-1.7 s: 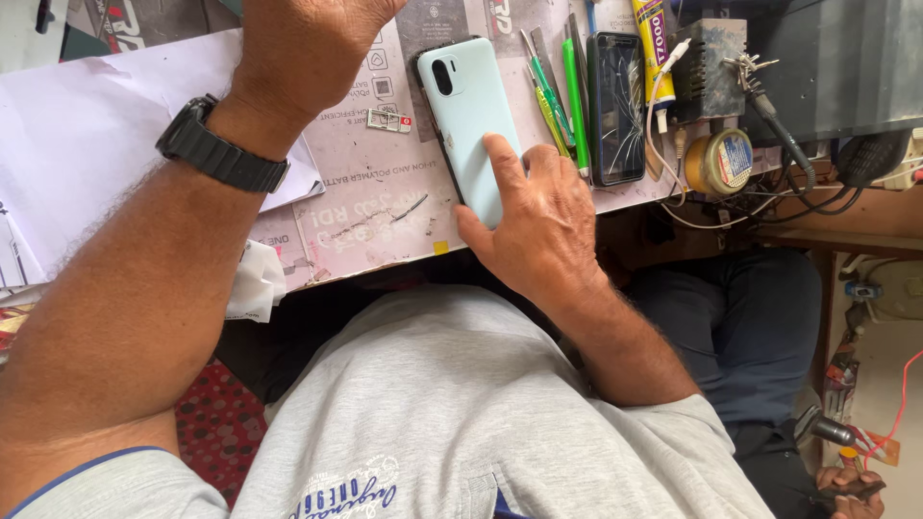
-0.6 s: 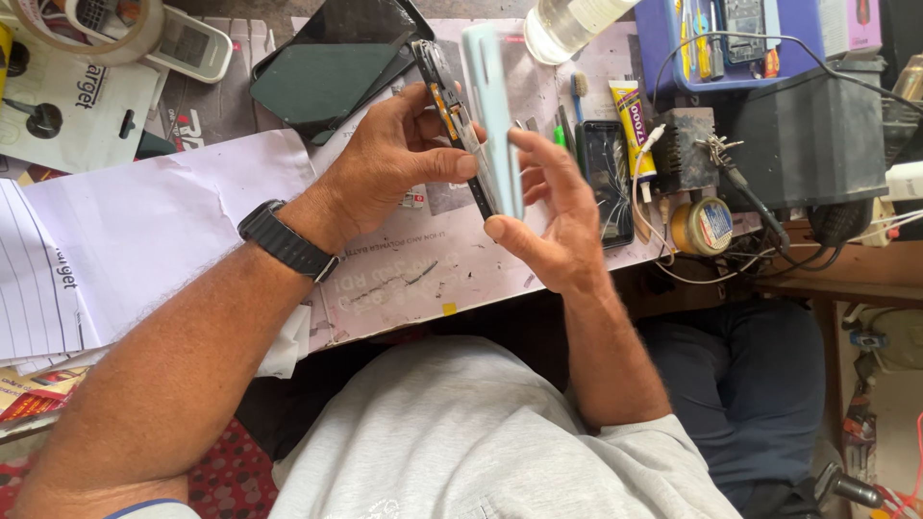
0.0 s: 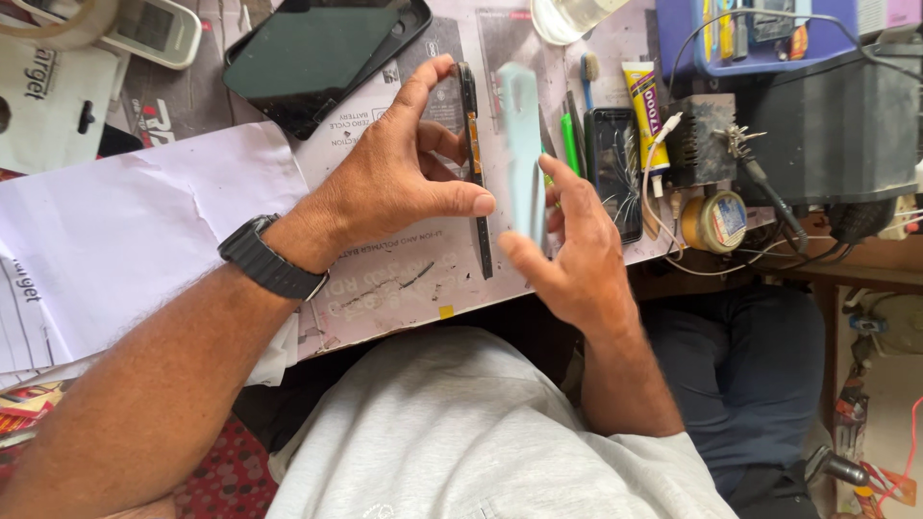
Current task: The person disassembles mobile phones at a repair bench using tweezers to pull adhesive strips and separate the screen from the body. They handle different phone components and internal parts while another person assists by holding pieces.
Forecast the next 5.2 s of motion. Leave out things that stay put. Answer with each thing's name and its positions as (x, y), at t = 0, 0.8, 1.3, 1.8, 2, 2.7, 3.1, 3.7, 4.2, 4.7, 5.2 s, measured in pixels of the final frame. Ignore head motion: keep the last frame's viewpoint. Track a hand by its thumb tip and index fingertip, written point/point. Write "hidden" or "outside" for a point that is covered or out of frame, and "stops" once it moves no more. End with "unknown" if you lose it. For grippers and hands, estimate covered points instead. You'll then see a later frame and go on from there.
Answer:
light blue phone back cover: (522, 151) (499, 190) stops
black phone body: (473, 167) (462, 181) (464, 180) (451, 201) (447, 201) (443, 194) (443, 195) (441, 195) (446, 195) stops
left hand: (489, 205)/(446, 59) (477, 217)/(442, 74) (476, 221)/(451, 69) (455, 243)/(455, 101) (453, 243)/(453, 102) (453, 229)/(438, 95) (454, 229)/(436, 96) (455, 228)/(435, 94) (456, 226)/(442, 95) (463, 229)/(450, 95) (467, 224)/(452, 90)
right hand: (508, 239)/(546, 159) (481, 178)/(480, 166) (481, 178)/(482, 175) (476, 183)/(478, 186) (473, 185)/(476, 187) (465, 191)/(470, 184) (466, 188)/(468, 184) (467, 188)/(470, 185) (468, 188)/(474, 186) (472, 188)/(476, 182) (476, 184)/(476, 177)

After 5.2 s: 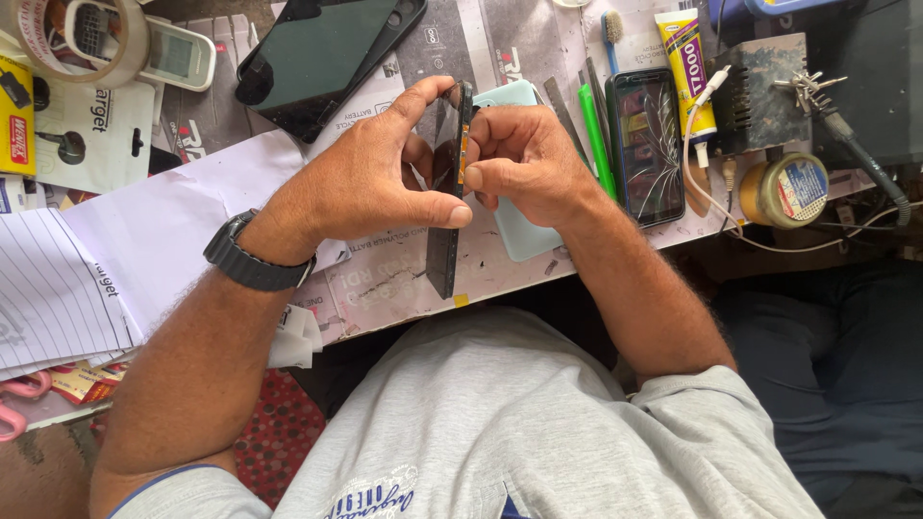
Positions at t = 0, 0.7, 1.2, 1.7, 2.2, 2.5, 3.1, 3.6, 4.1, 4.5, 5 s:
black phone body: (450, 187) (451, 182) (451, 181) (453, 184) (458, 181) (465, 203) (462, 199) (477, 194) (472, 184) stops
left hand: (458, 218)/(443, 81) (460, 211)/(443, 73) (458, 209)/(441, 71) (459, 213)/(443, 68) (470, 218)/(452, 50) (475, 233)/(470, 76) (476, 231)/(470, 74) (487, 229)/(464, 70) (487, 223)/(458, 61) stops
right hand: (470, 175)/(472, 167) (474, 170)/(475, 160) (483, 158)/(473, 162) (488, 150)/(476, 162) (492, 165)/(487, 158) (500, 175)/(488, 171) (499, 165)/(486, 166) (499, 190)/(492, 182) (498, 185)/(487, 177) (500, 174)/(487, 180) (498, 175)/(486, 179)

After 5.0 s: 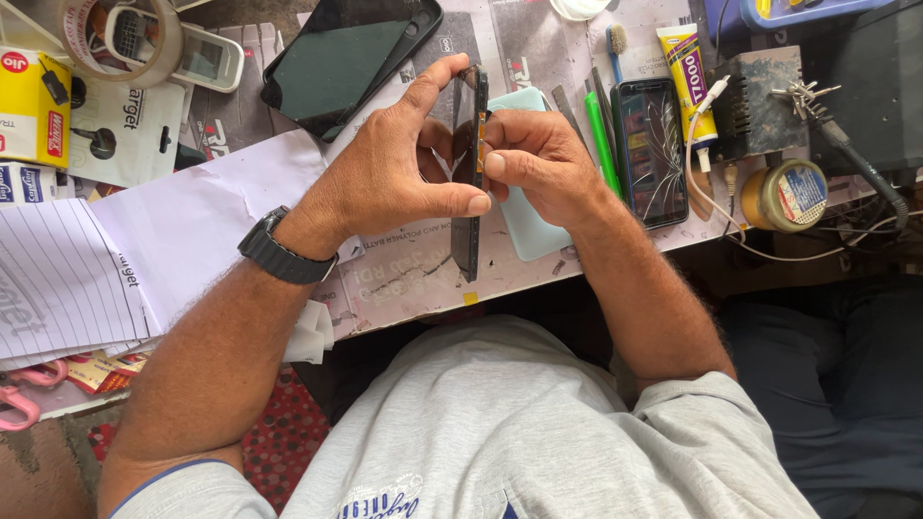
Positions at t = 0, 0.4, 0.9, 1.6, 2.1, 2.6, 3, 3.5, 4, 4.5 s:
black phone body: (470, 172) (469, 172) (467, 171) (461, 157) (465, 134) (470, 129) (472, 129) (470, 143) (475, 153) (469, 156)
left hand: (481, 205)/(458, 56) (481, 205)/(457, 58) (480, 203)/(452, 55) (484, 242)/(455, 141) (490, 186)/(469, 90) (493, 187)/(449, 26) (484, 182)/(456, 35) (485, 141)/(501, 136) (475, 288)/(468, 248) (481, 190)/(459, 38)
right hand: (496, 159)/(485, 167) (499, 156)/(480, 166) (500, 164)/(486, 168) (501, 160)/(495, 150) (490, 164)/(487, 154) (491, 168)/(484, 154) (490, 160)/(490, 129) (489, 148)/(486, 116) (494, 154)/(489, 133) (493, 157)/(497, 142)

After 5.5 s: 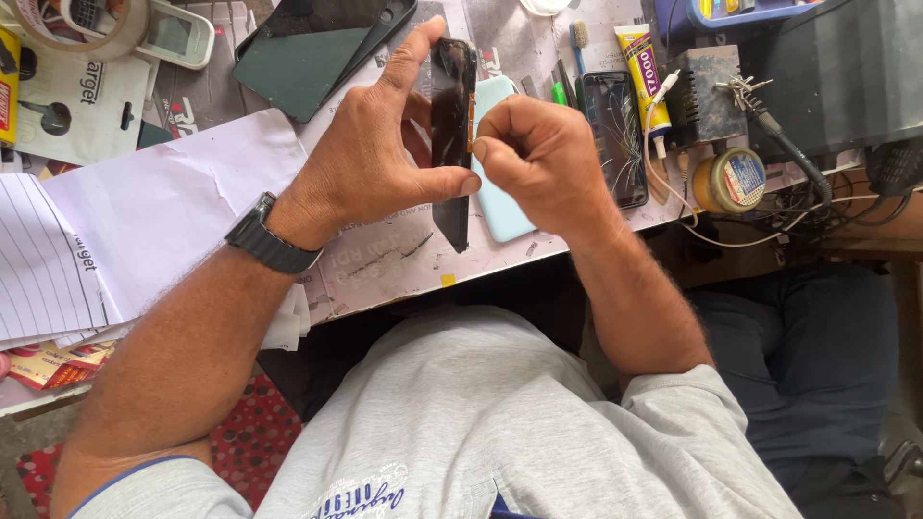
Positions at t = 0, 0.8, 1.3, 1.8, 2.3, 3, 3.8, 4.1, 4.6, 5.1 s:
left hand: (465, 180)/(432, 21) (471, 183)/(424, 25) (474, 187)/(439, 37) (474, 185)/(438, 46) stops
right hand: (482, 143)/(488, 152) (478, 149)/(486, 153) (491, 141)/(494, 155) (493, 141)/(492, 132) (494, 154)/(496, 155) (485, 149)/(475, 129) (471, 130)/(476, 123) (470, 131)/(475, 119) (472, 126)/(476, 116) (489, 134)/(488, 123)

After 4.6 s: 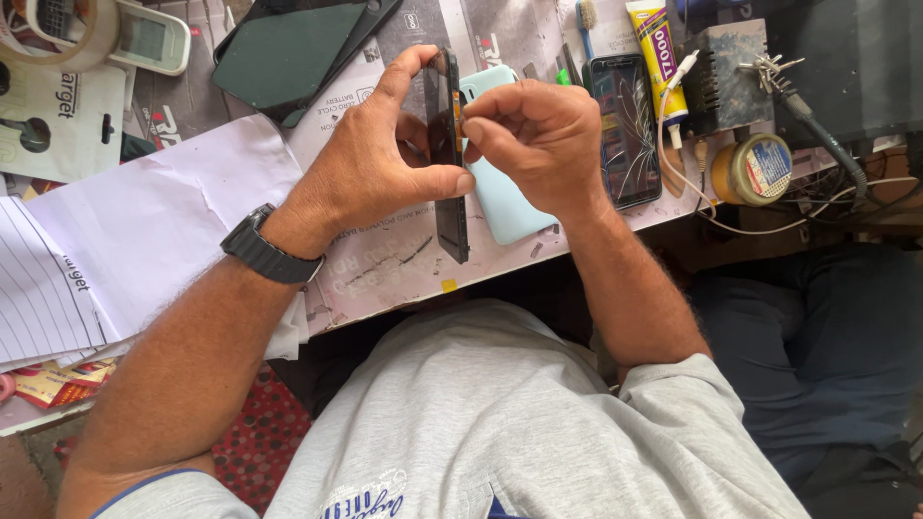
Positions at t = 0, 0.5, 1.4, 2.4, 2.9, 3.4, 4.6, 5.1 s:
black phone body: (447, 154) (447, 153) (448, 154) (456, 159) (444, 142) (413, 115) (426, 125) (435, 130)
metal tweezers: (573, 78) (573, 78) (573, 78) (573, 78) (573, 78) (573, 78) (582, 72) (509, 131)
left hand: (460, 183)/(432, 46) (460, 181)/(427, 45) (467, 183)/(423, 37) (473, 186)/(428, 35) (458, 167)/(409, 19) (431, 133)/(385, 2) (442, 147)/(400, 9) (451, 143)/(410, 24)
right hand: (466, 127)/(469, 116) (483, 135)/(483, 123) (501, 143)/(498, 168) (492, 146)/(490, 151) (490, 184)/(492, 188) (567, 155)/(571, 143) outside/(601, 37) (499, 126)/(503, 107)

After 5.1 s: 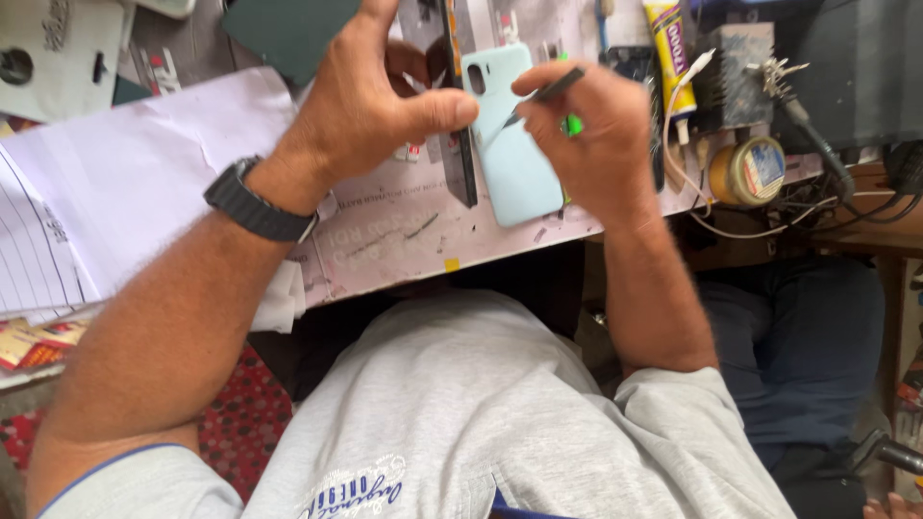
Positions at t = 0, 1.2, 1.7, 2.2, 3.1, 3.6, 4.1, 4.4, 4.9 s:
metal tweezers: (542, 98) (570, 130) stops
left hand: (474, 109)/outside (479, 135)/outside stops
right hand: (521, 97)/(527, 77) (537, 126)/(578, 105) (536, 126)/(578, 104) (539, 123)/(576, 102) (538, 128)/(575, 106) stops

